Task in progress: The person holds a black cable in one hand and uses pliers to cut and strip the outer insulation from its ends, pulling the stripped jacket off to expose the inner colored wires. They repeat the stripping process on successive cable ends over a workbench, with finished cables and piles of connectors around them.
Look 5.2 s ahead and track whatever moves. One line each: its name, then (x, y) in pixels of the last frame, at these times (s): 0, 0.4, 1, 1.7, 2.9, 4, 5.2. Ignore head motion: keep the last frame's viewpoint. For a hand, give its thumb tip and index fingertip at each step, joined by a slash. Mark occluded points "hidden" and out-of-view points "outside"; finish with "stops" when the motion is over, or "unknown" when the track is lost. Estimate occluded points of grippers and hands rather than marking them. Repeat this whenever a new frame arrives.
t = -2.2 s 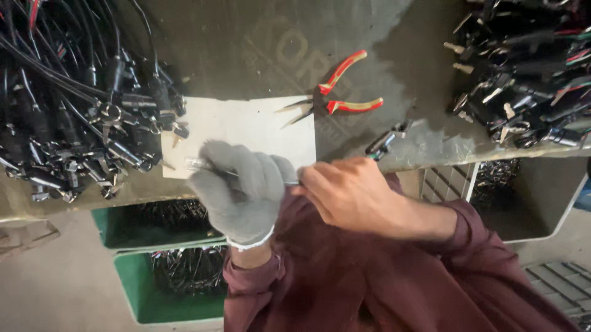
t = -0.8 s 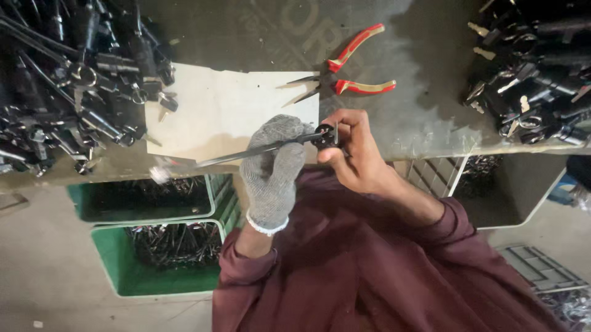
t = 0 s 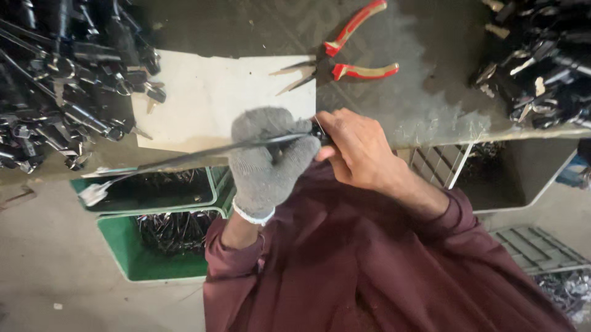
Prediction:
red and yellow needle-nose pliers: (331, 64) (331, 64) (331, 64) (331, 64) (335, 133) (332, 144) (327, 76)
black cable with key switch: (235, 147) (239, 139) (233, 141) (240, 59) (338, 79) (354, 82) hidden
left hand: (318, 146)/(301, 130) (310, 141)/(304, 122) (316, 167)/(321, 139) (291, 134)/(281, 108) (308, 182)/(287, 121) (302, 146)/(286, 112) (168, 106)/(114, 84)
right hand: (313, 151)/(319, 118) (316, 142)/(310, 124) (317, 153)/(318, 160) (298, 156)/(303, 111) (317, 137)/(331, 117) (321, 153)/(331, 131) (297, 92)/(326, 50)

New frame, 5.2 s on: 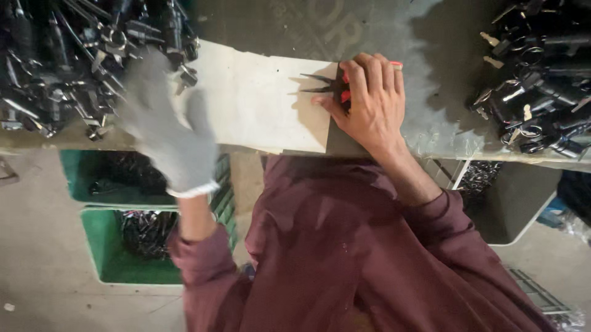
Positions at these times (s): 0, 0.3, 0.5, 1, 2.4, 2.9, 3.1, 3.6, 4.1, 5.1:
black cable with key switch: hidden hidden hidden hidden outside (357, 52) (393, 64) (300, 148) (378, 161) (265, 125)
left hand: (198, 93)/(154, 66) (249, 170)/(223, 161) (251, 173)/(238, 165) (262, 186)/(257, 179) (160, 0)/outside (331, 146)/(310, 104) (323, 141)/(321, 117) (289, 113)/(284, 110) (355, 191)/(350, 190) (327, 122)/(316, 103)
right hand: (314, 99)/(346, 64) (320, 94)/(347, 61) (302, 135)/(321, 94) outside outside (349, 98)/(332, 100) (392, 71)/(364, 94) (319, 163)/(325, 153) (443, 126)/(407, 148) (333, 128)/(332, 93)

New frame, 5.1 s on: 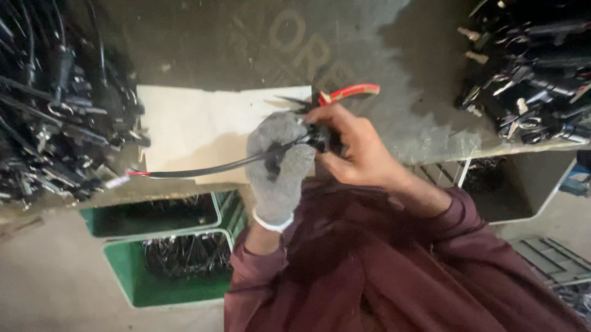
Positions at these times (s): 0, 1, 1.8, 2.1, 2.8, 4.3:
red and yellow needle-nose pliers: (323, 102) (323, 102) (323, 102) (323, 107) (329, 149) (332, 153)
black cable with key switch: (245, 162) (246, 139) (257, 89) (218, 91) (351, 115) (362, 119)
left hand: (308, 149)/(293, 130) (317, 147)/(307, 123) (305, 142)/(309, 120) (258, 132)/(267, 122) (297, 174)/(287, 122) (319, 186)/(300, 137)
right hand: (317, 151)/(309, 116) (325, 148)/(309, 135) (317, 143)/(313, 117) (311, 144)/(330, 89) (318, 140)/(325, 128) (318, 148)/(318, 132)

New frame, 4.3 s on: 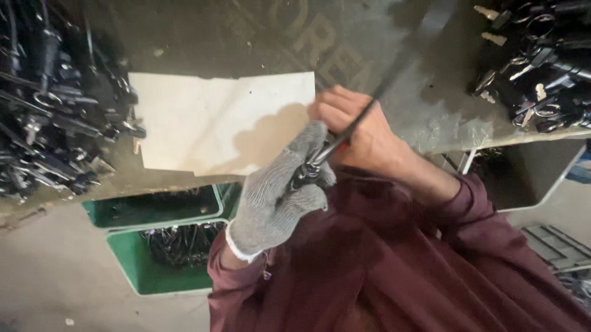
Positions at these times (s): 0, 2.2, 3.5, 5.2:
red and yellow needle-nose pliers: (336, 142) (330, 77) stops
black cable with key switch: (369, 106) hidden (128, 61) (128, 61)
left hand: (323, 177)/(302, 127) (243, 25)/outside (322, 115)/(319, 89) (327, 130)/(297, 87)

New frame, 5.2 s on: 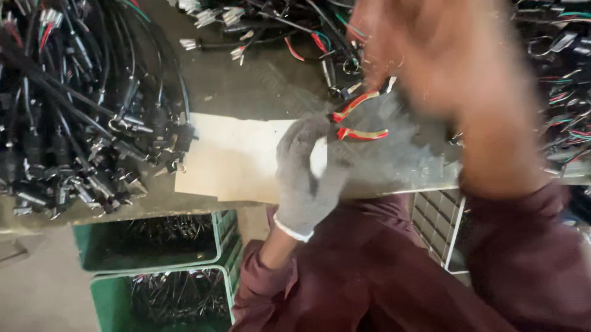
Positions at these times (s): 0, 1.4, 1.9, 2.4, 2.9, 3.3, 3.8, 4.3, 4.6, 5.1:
red and yellow needle-nose pliers: (340, 125) (340, 125) (340, 125) (340, 125) (340, 125) (340, 125) (340, 125) (340, 125) (337, 132) (338, 170)
black cable with key switch: hidden (347, 185) (319, 188) (249, 171) (242, 160) (259, 158) (275, 188) (286, 121) (291, 129) (334, 135)
left hand: (337, 165)/(318, 131) (331, 173)/(319, 174) (329, 178)/(328, 169) (313, 180)/(310, 163) (323, 179)/(310, 164) (322, 177)/(306, 151) (334, 207)/(337, 187) (313, 171)/(315, 149) (296, 184)/(299, 171) (300, 194)/(306, 168)
right hand: (360, 13)/(356, 20) (366, 170)/(344, 174) (501, 116)/(474, 94) (328, 188)/(324, 162) (331, 182)/(320, 157) (327, 179)/(320, 180) (334, 202)/(336, 208) (324, 190)/(327, 148) (335, 152)/(349, 116) (340, 179)/(335, 160)

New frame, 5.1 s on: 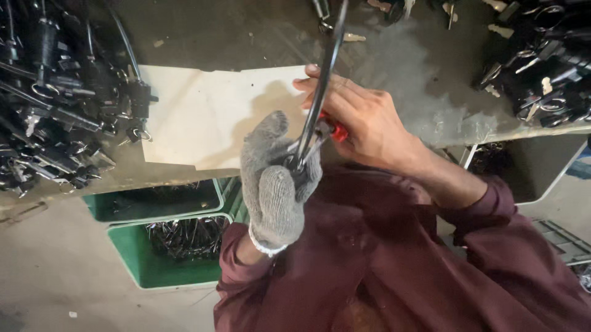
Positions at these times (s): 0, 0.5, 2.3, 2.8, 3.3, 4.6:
red and yellow needle-nose pliers: (331, 128) (331, 131) (322, 119) (327, 78) stops
black cable with key switch: (321, 85) (318, 83) (232, 147) hidden hidden hidden
black cable with key switch: hidden hidden hidden hidden (237, 20) (371, 155)
left hand: (277, 171)/(290, 129) (320, 171)/(272, 118) (260, 146)/(213, 118) (281, 117)/(249, 77) (281, 150)/(257, 91) (381, 183)/(358, 117)
right hand: (335, 136)/(328, 113) (342, 130)/(332, 105) (312, 121)/(320, 93) unknown

